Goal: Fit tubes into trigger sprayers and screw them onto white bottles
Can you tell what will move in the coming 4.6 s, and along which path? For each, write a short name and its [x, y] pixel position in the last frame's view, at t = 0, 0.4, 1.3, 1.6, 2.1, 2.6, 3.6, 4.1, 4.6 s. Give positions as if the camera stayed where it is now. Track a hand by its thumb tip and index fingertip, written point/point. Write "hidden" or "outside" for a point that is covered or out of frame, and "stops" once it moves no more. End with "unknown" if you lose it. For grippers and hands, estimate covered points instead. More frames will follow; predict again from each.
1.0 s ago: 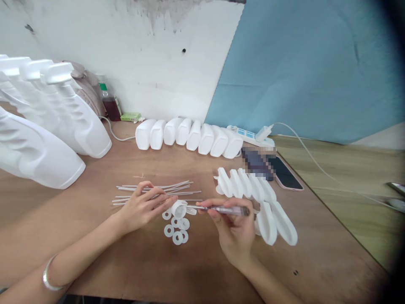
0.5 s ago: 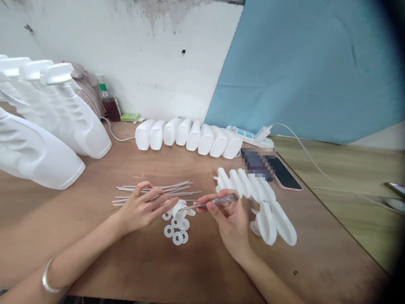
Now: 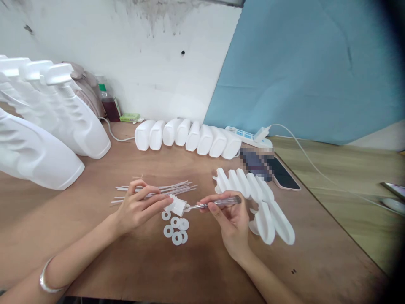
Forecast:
clear-handled screwdriver: [218, 203] [224, 206] [230, 219] [202, 293] [183, 297] [182, 260] [189, 219] [205, 239] [205, 239]
white trigger sprayer: [177, 205] [175, 202] [173, 194] [199, 207] [250, 220] [253, 224] stops
white ring washer: [187, 208] [195, 218] hidden hidden hidden hidden hidden hidden hidden
white plastic bottle: [42, 156] [42, 156] [42, 156] [42, 156] [42, 156] [42, 156] [50, 168] [164, 190] [162, 208]
white trigger sprayer: hidden hidden hidden hidden hidden hidden outside [254, 214] [257, 212]
left hand: [162, 203]/[171, 200] [162, 199]/[171, 195] [157, 194]/[168, 193] [192, 213]/[201, 212] [263, 245]/[259, 244] [237, 215]/[256, 215] [65, 179]/[37, 186] [142, 202]/[144, 208] [130, 196]/[128, 183]
right hand: [213, 202]/[223, 200] [218, 205]/[229, 202] [221, 217]/[217, 218] outside/[189, 297] outside/[174, 297] [177, 277]/[175, 251] [192, 220]/[189, 216] [216, 221]/[209, 207] [240, 202]/[237, 220]

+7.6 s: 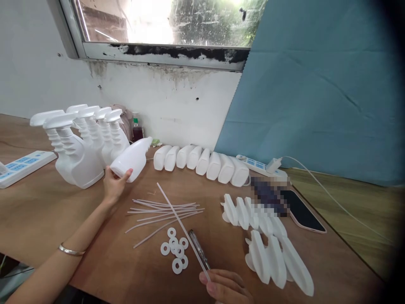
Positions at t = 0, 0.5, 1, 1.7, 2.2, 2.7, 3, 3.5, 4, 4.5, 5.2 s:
clear-handled screwdriver: [199, 252] [199, 252] [199, 252] [199, 252] [199, 252] [199, 252] [199, 252] [199, 252] [199, 252] [197, 241] [227, 241]
white plastic bottle: [131, 160] [148, 158] stops
white trigger sprayer: hidden hidden [237, 250] [205, 234] [206, 235] [208, 239] [211, 254] [216, 234] [201, 225] [181, 205] [184, 211]
thin white dip tube: hidden hidden [183, 220] [186, 226] [186, 229] [188, 231] [172, 234] [149, 238] hidden hidden hidden
white ring washer: hidden hidden hidden hidden hidden hidden hidden hidden hidden [176, 203] [182, 210]
left hand: [132, 170]/[121, 168] [154, 165]/[140, 162] [153, 170]/[144, 159] [184, 230]/[189, 230] [179, 231]/[191, 238] [175, 234]/[196, 241] [177, 231]/[197, 241] [190, 206]/[194, 206] [192, 240]/[198, 217] [184, 211]/[185, 201] [183, 217]/[186, 209]

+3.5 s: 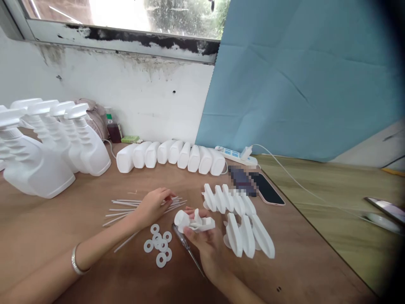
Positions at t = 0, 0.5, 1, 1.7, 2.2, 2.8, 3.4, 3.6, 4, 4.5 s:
clear-handled screwdriver: [186, 246] [186, 246] [179, 233] [203, 228] [194, 239] [193, 250] [205, 230] [204, 224] [207, 234] [204, 224]
white trigger sprayer: [194, 222] [180, 217] [162, 200] [164, 206] [168, 214] [168, 218] [169, 224] [169, 225] [169, 223] [169, 227]
white ring washer: hidden hidden [156, 198] [161, 204] [164, 212] [165, 217] [167, 222] [167, 223] [166, 220] [168, 224]
left hand: [171, 200]/[175, 199] [172, 232]/[178, 209] [164, 206]/[165, 195] [164, 211]/[167, 203] [164, 221]/[171, 209] [167, 224]/[171, 217] [168, 231]/[172, 222] [168, 233]/[173, 224] [169, 231]/[172, 222] [169, 235]/[172, 227]
right hand: [187, 227]/[191, 218] [182, 225]/[183, 215] [173, 241]/[184, 235] [208, 231]/[211, 229] [188, 240]/[192, 235] [182, 242]/[183, 243] [194, 228]/[198, 226] [197, 221]/[200, 221] [200, 230]/[203, 229] [197, 223]/[200, 224]

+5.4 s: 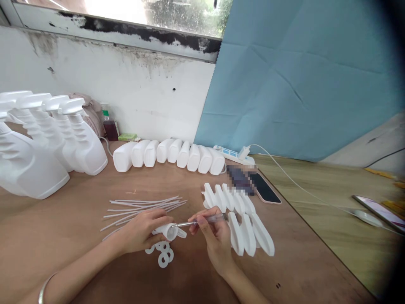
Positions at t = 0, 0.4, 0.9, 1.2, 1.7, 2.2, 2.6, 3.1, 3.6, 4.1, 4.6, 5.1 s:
clear-handled screwdriver: [201, 220] [202, 226] [197, 230] [202, 227] [199, 233] [205, 240] [207, 244] [220, 246] [227, 243] [244, 255] [237, 255] [191, 246]
white trigger sprayer: [170, 231] [169, 222] [165, 213] [164, 209] [164, 209] [167, 215] [171, 221] [190, 219] [200, 235] [212, 229] [223, 224] [219, 234]
white ring washer: [173, 231] [171, 231] [171, 237] [174, 241] stops
left hand: [168, 234]/[176, 226] [161, 223]/[175, 217] [158, 215]/[172, 211] [159, 211]/[167, 200] [167, 213]/[162, 213] [170, 219]/[165, 219] [173, 225]/[168, 223] [188, 209]/[189, 213] [203, 214]/[205, 246] unknown
right hand: [200, 216]/[202, 220] [197, 223]/[201, 225] [191, 227]/[192, 228] [195, 223]/[196, 228] [188, 229]/[189, 234] [195, 232]/[197, 241] [192, 239]/[195, 249] [195, 235]/[202, 251] [205, 218]/[204, 233] [211, 237]/[218, 258] [208, 239]/[213, 260] [185, 238]/[181, 222]

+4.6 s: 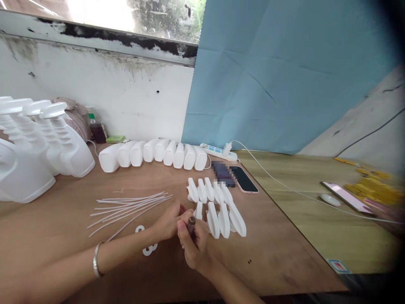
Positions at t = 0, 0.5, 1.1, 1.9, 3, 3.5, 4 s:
clear-handled screwdriver: [192, 225] [166, 229] [166, 232] [155, 246] stops
white trigger sprayer: [199, 210] [194, 219] stops
white plastic bottle: [75, 152] [75, 152] [71, 151] [81, 177] [90, 234] hidden hidden
white trigger sprayer: [54, 111] [54, 111] [51, 111] [115, 132] [158, 230] [182, 229] [239, 215]
thin white dip tube: hidden hidden hidden hidden hidden [164, 208] [204, 178]
left hand: [192, 210]/[188, 215] [88, 176]/[80, 174] [84, 160]/[59, 168] [78, 196]/[63, 189] [86, 242]/[98, 216] unknown
right hand: [181, 222]/[185, 239] [167, 227]/[164, 214] [165, 221]/[165, 215] [154, 220]/[160, 203] [164, 236]/[168, 218] [185, 219]/[178, 225] [223, 206]/[235, 201]

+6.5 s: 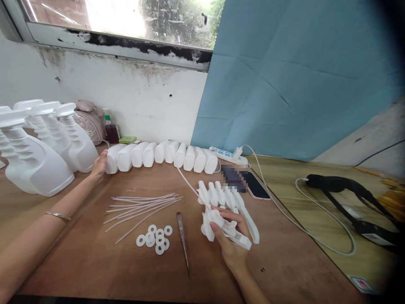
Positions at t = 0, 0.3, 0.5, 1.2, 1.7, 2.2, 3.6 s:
white trigger sprayer: [226, 228] [224, 228] [218, 232] [189, 264] [188, 263] hidden [163, 209]
thin white dip tube: [189, 185] [187, 185] [178, 190] [113, 226] [121, 227] [103, 226] hidden
right hand: [214, 223]/[220, 216] [211, 223]/[218, 216] [204, 228]/[210, 220] [171, 274]/[171, 251] [191, 283]/[179, 281] unknown

